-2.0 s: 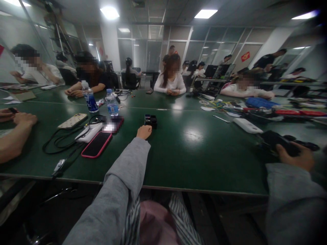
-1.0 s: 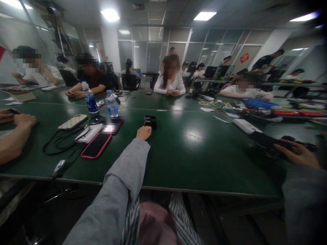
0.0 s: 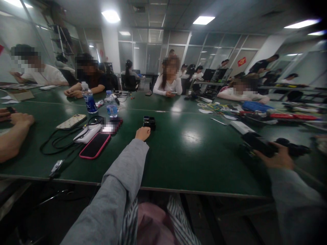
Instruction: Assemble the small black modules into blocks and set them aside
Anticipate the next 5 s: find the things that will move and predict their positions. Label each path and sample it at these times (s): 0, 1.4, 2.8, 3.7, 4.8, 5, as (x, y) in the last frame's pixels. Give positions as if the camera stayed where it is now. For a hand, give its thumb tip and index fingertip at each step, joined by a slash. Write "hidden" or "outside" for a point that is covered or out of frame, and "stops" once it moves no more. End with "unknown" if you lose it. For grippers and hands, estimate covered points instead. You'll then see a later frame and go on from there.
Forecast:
black module with ports: (253, 150) hidden (149, 133) stops
black plastic shell: (258, 143) hidden (153, 128) (157, 126) (164, 125) (163, 125)
left hand: (148, 132)/(148, 135) (148, 132)/(148, 135) (141, 123)/(139, 121) (148, 121)/(149, 123) stops

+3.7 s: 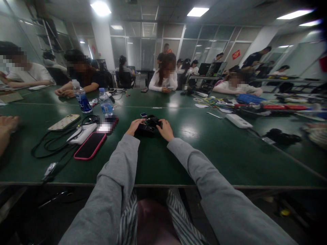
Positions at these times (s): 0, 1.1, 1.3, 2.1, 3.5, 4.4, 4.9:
black plastic shell: (153, 122) (160, 121) (159, 122) (161, 120) (274, 152) stops
green circuit board: (145, 118) (145, 118) (145, 118) (145, 118) (145, 118) (152, 121) (155, 122)
right hand: (158, 126)/(159, 122) (160, 124)/(162, 119) (159, 125)/(160, 120) (162, 123)/(167, 117) (211, 130)/(216, 122) (155, 126)/(154, 121) (161, 121)/(159, 120)

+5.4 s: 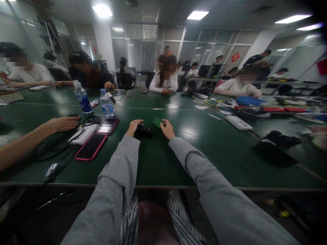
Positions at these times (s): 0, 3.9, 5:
black plastic shell: (273, 154) (252, 148) (153, 127)
green circuit board: (157, 122) (254, 142) (153, 124)
right hand: (161, 124)/(161, 120) (250, 145)/(260, 147) (156, 129)/(159, 123)

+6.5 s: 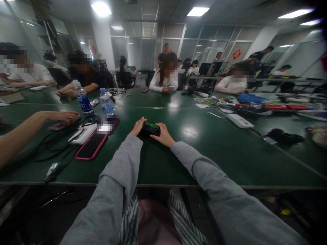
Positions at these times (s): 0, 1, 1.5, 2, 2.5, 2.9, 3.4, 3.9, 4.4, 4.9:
left hand: (144, 117)/(147, 120) (147, 121)/(147, 121) (147, 122)/(147, 120) (147, 122)/(147, 120) (149, 122)/(148, 120) (148, 122)/(148, 120) (147, 121)/(148, 121) (145, 121)/(147, 121) (146, 124)/(146, 122) (141, 123)/(141, 122)

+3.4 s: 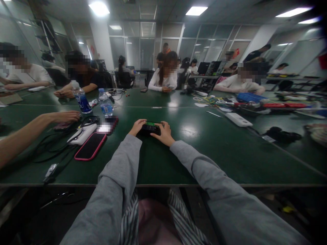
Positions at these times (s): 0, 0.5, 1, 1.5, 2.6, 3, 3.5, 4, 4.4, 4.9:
black module with ports: (150, 129) (149, 130) (149, 131) (148, 131) (159, 125) (157, 124) stops
green circuit board: (151, 124) (150, 124) (149, 125) (146, 125) (144, 122) (146, 121) stops
left hand: (146, 121)/(147, 120) (144, 120)/(146, 121) (145, 124)/(145, 122) (140, 123)/(140, 122) (140, 121)/(138, 122) (148, 123)/(144, 121) (149, 123)/(144, 121) (151, 126)/(144, 121) (150, 125)/(147, 119) (148, 125)/(146, 120)
right hand: (152, 134)/(155, 125) (151, 135)/(153, 127) (151, 136)/(152, 127) (151, 136)/(152, 127) (161, 129)/(164, 122) (158, 130)/(161, 121) (156, 131)/(158, 121) stops

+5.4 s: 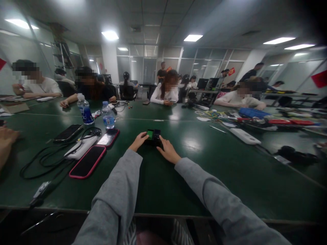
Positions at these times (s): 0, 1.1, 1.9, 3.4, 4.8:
black plastic shell: (150, 137) (145, 138) (146, 137) (144, 132) (146, 134)
green circuit board: (150, 134) (145, 134) (146, 133) (141, 131) (146, 133)
left hand: (148, 134)/(148, 131) (136, 129)/(136, 131) (143, 135)/(143, 133) (143, 137)/(140, 130) (149, 140)/(144, 131)

